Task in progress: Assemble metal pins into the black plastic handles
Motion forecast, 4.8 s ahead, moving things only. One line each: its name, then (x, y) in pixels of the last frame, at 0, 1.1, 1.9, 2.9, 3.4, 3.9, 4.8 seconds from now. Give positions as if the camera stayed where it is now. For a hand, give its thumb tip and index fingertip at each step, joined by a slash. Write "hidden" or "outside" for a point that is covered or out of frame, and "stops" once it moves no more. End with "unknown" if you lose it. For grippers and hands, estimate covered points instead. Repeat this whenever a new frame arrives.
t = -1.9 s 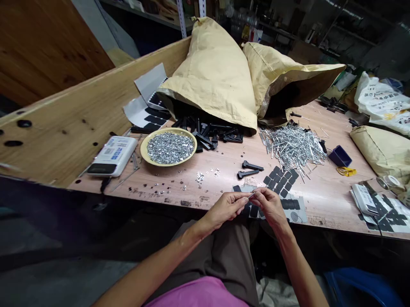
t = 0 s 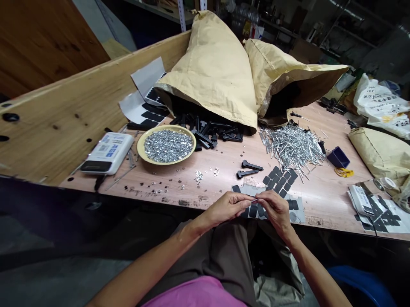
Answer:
metal pin with washers: (255, 198) (254, 198) (252, 192) (202, 178) (218, 182) (226, 186) (229, 187)
left hand: (255, 203)/(258, 202) (255, 202)/(258, 204) (251, 196)/(257, 194) (202, 176)/(209, 180) (218, 183)/(224, 185) (223, 189)/(230, 187) (225, 192)/(233, 188)
right hand: (259, 200)/(253, 199) (259, 199)/(251, 198) (260, 187)/(253, 187) (221, 170)/(219, 172) (221, 178)/(224, 176) (227, 186)/(225, 186) (231, 185)/(231, 189)

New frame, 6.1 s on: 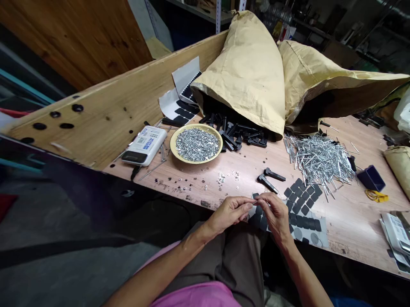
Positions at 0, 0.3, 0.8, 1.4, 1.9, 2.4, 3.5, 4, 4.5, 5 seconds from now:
metal pin with washers: (256, 201) (257, 198) (257, 196) (259, 198) (258, 201) (261, 209) (258, 209) (259, 201) (233, 187) (231, 183)
left hand: (253, 204)/(260, 203) (253, 201)/(259, 199) (250, 203)/(257, 197) (259, 201)/(263, 200) (259, 204)/(262, 206) (261, 212)/(263, 214) (262, 211)/(259, 221) (261, 203)/(263, 205) (237, 188)/(236, 187) (233, 184)/(236, 185)
right hand: (259, 199)/(254, 203) (260, 197)/(257, 193) (259, 196)/(257, 198) (263, 197)/(256, 199) (264, 202)/(256, 201) (262, 210)/(256, 209) (263, 212)/(256, 212) (269, 197)/(263, 196) (244, 187)/(241, 188) (241, 178)/(239, 181)

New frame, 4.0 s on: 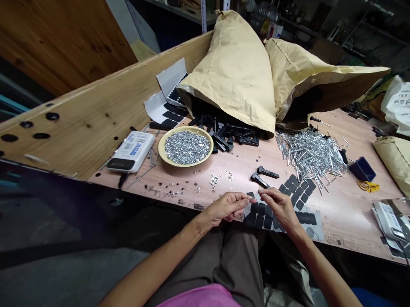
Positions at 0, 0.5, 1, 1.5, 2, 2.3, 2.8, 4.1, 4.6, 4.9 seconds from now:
metal pin with washers: (251, 199) (226, 186) (223, 183) (232, 187) (238, 190) (239, 190) (241, 194) (248, 205) (248, 202) (250, 201)
left hand: (252, 201)/(256, 202) (228, 187)/(229, 187) (224, 184)/(229, 185) (231, 188)/(239, 193) (238, 191)/(243, 194) (238, 191)/(243, 194) (241, 195)/(246, 195) (247, 208)/(252, 210) (248, 204)/(252, 209) (248, 203)/(251, 208)
right hand: (261, 194)/(256, 193) (237, 187)/(235, 187) (234, 178)/(233, 180) (238, 181)/(244, 178) (241, 187)/(248, 186) (243, 190)/(245, 187) (243, 194)/(240, 193) (248, 203)/(252, 212) (250, 198)/(254, 209) (251, 199)/(250, 201)

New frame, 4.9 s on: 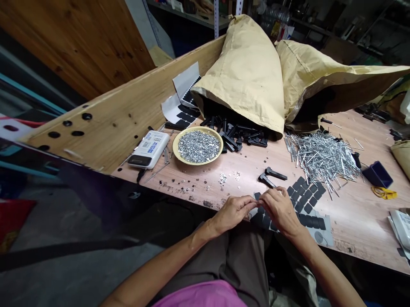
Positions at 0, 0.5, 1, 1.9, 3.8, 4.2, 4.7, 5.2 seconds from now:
bunch of black plastic handles: hidden hidden hidden hidden (257, 166) (248, 156) (249, 154) (245, 154)
metal pin with washers: (258, 202) (269, 208) (277, 233) hidden hidden hidden hidden hidden
left hand: (256, 204)/(259, 209) (273, 209)/(273, 211) (275, 227)/(279, 229) (240, 197)/(239, 184) (268, 156)/(267, 162) (255, 145)/(256, 146) (259, 149)/(258, 151) (256, 152)/(253, 148)
right hand: (259, 200)/(258, 202) (271, 214)/(264, 211) (280, 240)/(271, 248) (276, 242)/(272, 251) (264, 172)/(260, 167) (259, 145)/(257, 145) (259, 146)/(258, 150) (248, 126)/(250, 130)

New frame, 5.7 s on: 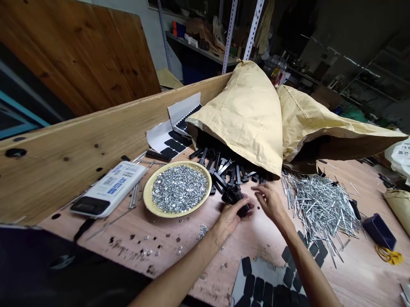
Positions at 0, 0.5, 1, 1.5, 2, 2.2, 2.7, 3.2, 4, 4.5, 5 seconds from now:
bunch of black plastic handles: (236, 200) (247, 210) (244, 208) (254, 215) (259, 222) (260, 225) (262, 230) (257, 218) (262, 225) (263, 230) (264, 226)
metal pin: hidden hidden hidden (293, 212) (282, 221) (279, 225) hidden hidden hidden hidden hidden
metal pin: hidden hidden hidden hidden hidden hidden hidden (277, 188) (276, 213) hidden hidden
metal pin: hidden hidden hidden hidden hidden hidden hidden hidden hidden (278, 194) (277, 215)
left hand: (250, 198)/(247, 197) (251, 212)/(251, 200) (259, 216)/(257, 210) (264, 226)/(261, 220) (262, 230)/(258, 229) (261, 231)/(258, 231) (265, 235)/(261, 232) (268, 231)/(266, 227) (262, 233)/(265, 234) (264, 235)/(262, 234) (264, 231)/(266, 234)
right hand: (253, 191)/(248, 191) (253, 190)/(254, 189) (293, 206)/(293, 210) (298, 216)/(291, 213) (292, 223)/(286, 223) (287, 224)/(280, 228) (286, 221)/(280, 212) (278, 192)/(278, 196) (277, 214)/(281, 202) (279, 194)/(278, 198) (283, 209)/(288, 199)

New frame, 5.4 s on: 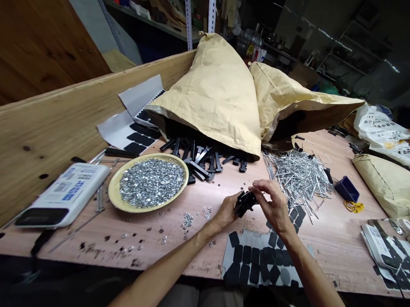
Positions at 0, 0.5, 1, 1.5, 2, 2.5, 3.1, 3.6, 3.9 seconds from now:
bunch of black plastic handles: (245, 202) (247, 202) (247, 199) (245, 199) (246, 198) (249, 202) outside outside outside
metal pin: hidden (271, 179) (279, 183) (257, 199) hidden hidden hidden hidden hidden
metal pin: hidden hidden hidden hidden (262, 161) (274, 201) outside hidden hidden
left hand: (245, 206)/(247, 205) (247, 209)/(247, 208) (249, 207)/(248, 207) (249, 206)/(250, 205) (251, 208)/(249, 206) (255, 213)/(252, 212) outside outside outside
right hand: (252, 189)/(250, 186) (272, 177)/(274, 182) (280, 184)/(277, 185) (261, 196)/(258, 191) (263, 164)/(262, 165) (284, 192)/(292, 176) outside outside outside/(274, 293)

